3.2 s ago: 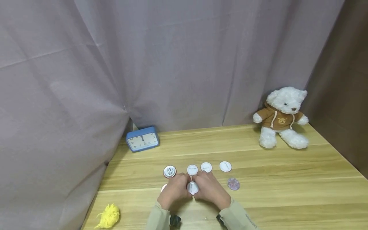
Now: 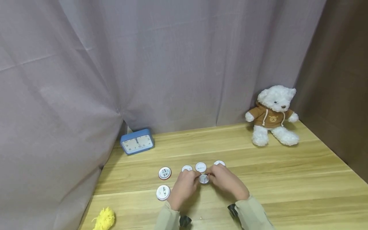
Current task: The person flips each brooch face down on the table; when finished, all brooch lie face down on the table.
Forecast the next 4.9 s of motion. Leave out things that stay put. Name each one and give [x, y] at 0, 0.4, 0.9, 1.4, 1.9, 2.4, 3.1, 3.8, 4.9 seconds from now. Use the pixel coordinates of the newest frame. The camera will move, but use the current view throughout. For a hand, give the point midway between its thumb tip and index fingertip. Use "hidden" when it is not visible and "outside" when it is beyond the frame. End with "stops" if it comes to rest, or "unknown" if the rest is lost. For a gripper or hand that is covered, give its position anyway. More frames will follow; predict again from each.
left hand: [206, 178] [204, 175] [205, 176] [207, 182] [207, 186] [207, 187] [211, 186] [226, 183] [230, 185]
right hand: [213, 177] [213, 174] [211, 179] [213, 181] [214, 184] [214, 185] [219, 175] [235, 181] [239, 184]

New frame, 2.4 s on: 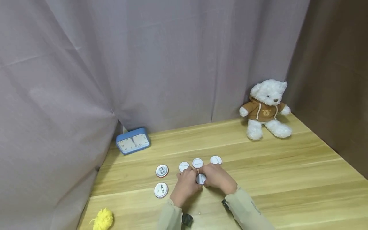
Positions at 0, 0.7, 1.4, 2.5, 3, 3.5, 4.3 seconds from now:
left hand: [204, 182] [208, 181] [223, 178] [227, 179] [224, 179] [225, 174] [225, 178]
right hand: [211, 180] [216, 171] [232, 176] [235, 177] [232, 175] stops

